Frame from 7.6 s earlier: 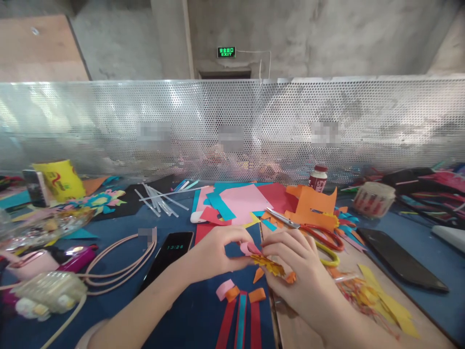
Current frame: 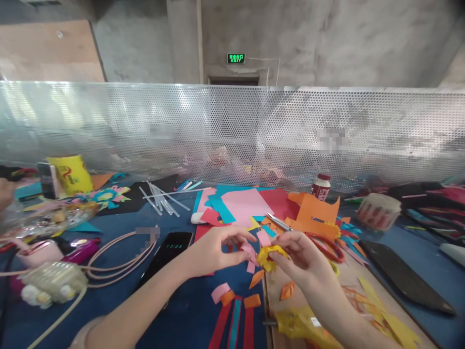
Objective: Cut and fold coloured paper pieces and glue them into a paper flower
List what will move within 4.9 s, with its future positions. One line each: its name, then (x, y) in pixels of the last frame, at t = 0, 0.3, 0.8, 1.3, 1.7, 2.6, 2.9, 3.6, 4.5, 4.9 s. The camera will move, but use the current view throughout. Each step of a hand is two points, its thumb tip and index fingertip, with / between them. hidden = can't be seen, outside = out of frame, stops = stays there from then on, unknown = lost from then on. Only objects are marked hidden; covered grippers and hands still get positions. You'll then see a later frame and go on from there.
yellow paper flower with red centre: (270, 257) (270, 266) (273, 267) (276, 267) (275, 268) (275, 270) (275, 270) (277, 272) (279, 271) (280, 268)
pink paper loop petal: (248, 251) (251, 256) (251, 251) (254, 251) (254, 251) (255, 255) (255, 255) (257, 256) (259, 255) (259, 252)
left hand: (247, 256)/(255, 242) (252, 260)/(261, 258) (246, 255)/(253, 246) (247, 254)/(255, 244) (250, 254)/(257, 247) (253, 259)/(260, 251) (254, 261)/(261, 252) (255, 261)/(262, 253) (257, 263)/(260, 235) (268, 270)/(267, 238)
right hand: (276, 252)/(280, 246) (272, 257)/(268, 243) (271, 255)/(267, 254) (274, 252)/(271, 257) (274, 254)/(271, 255) (272, 258)/(272, 257) (272, 259)/(273, 258) (271, 258)/(269, 258) (273, 256)/(273, 253) (276, 255)/(276, 251)

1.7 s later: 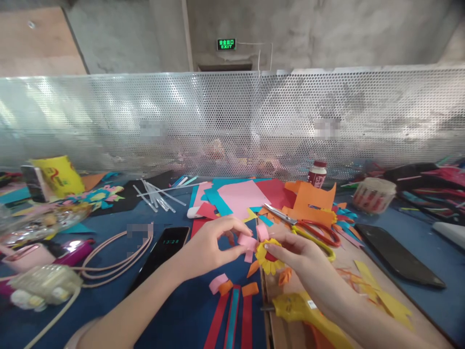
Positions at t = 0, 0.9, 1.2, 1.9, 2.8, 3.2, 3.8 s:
left hand: (244, 245)/(251, 237) (247, 250)/(254, 241) (248, 251)/(255, 242) (249, 251)/(256, 243) (251, 253)/(254, 226) (262, 260)/(261, 228) (258, 253)/(260, 241)

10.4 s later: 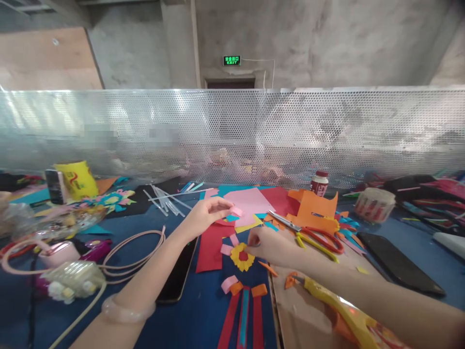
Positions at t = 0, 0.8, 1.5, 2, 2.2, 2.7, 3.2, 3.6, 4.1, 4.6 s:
yellow paper flower with red centre: (243, 257) (275, 282) (277, 284) (278, 284) (278, 285) (279, 279) (279, 277) (279, 276) (280, 271) (281, 269)
pink paper loop petal: (226, 250) (252, 294) (255, 296) (256, 300) (257, 301) (255, 289) (257, 286) (258, 285) (259, 279) (259, 275)
pink paper loop petal: (236, 210) (260, 248) (262, 254) (263, 257) (264, 258) (271, 250) (273, 252) (272, 250) (272, 246) (275, 245)
left hand: (230, 212)/(234, 207) (253, 244)/(260, 236) (257, 254)/(265, 246) (260, 256)/(266, 249) (259, 257)/(265, 249) (261, 245)/(270, 222) (268, 256)/(270, 247) (269, 252)/(270, 245) (273, 264)/(274, 240) (272, 259)/(273, 230)
right hand: (246, 246)/(251, 248) (280, 269)/(279, 272) (282, 270)/(283, 274) (282, 268)/(283, 274) (282, 269)/(283, 273) (286, 267)/(287, 270) (287, 266)/(287, 272) (288, 266)/(286, 272) (287, 261)/(286, 266) (279, 262)/(275, 252)

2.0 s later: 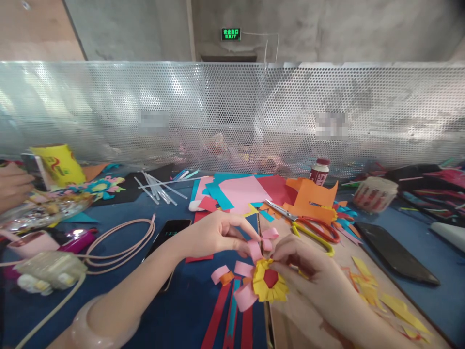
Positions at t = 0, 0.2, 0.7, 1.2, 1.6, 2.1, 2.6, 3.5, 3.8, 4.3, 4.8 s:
yellow paper flower with red centre: (270, 279) (270, 280) (272, 275) (272, 273) (272, 272) (273, 267) (274, 264) (280, 254) (281, 257) (275, 245) (248, 226)
pink paper loop petal: (245, 297) (246, 298) (244, 286) (246, 283) (247, 281) (249, 274) (250, 270) (253, 249) (253, 249) (249, 244) (239, 224)
pink paper loop petal: (255, 251) (256, 252) (264, 245) (266, 246) (266, 244) (266, 239) (269, 239) (277, 231) (280, 233) (273, 223) (253, 233)
left hand: (251, 250)/(259, 242) (250, 252)/(258, 242) (253, 239)/(264, 213) (260, 251)/(264, 241) (261, 247)/(263, 238) (265, 258)/(268, 232) (265, 254)/(267, 222) (269, 259)/(270, 225) (268, 259)/(270, 226) (268, 248)/(267, 218) (237, 221)/(241, 223)
right hand: (275, 263)/(276, 269) (275, 264)/(276, 268) (279, 262)/(281, 266) (281, 261)/(280, 267) (281, 261)/(280, 267) (281, 255)/(280, 260) (273, 256)/(269, 245) (277, 245)/(274, 242) (274, 248)/(273, 246) (307, 258)/(318, 203) (315, 252)/(291, 231)

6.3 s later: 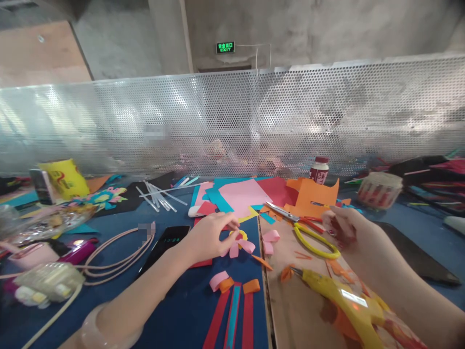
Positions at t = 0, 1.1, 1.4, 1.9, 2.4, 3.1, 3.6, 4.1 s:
left hand: (235, 233)/(239, 231) (269, 252)/(275, 241) (268, 251)/(273, 240) (271, 257)/(270, 251) (273, 259)/(269, 258) (267, 254)/(275, 249) (242, 222)/(248, 238) (207, 188)/(210, 199)
right hand: (329, 208)/(358, 239) (313, 224)/(269, 237) (307, 230)/(269, 239) (310, 232)/(268, 255) (312, 234)/(273, 258) (311, 235)/(268, 255) (326, 233)/(284, 242) (347, 218)/(311, 214)

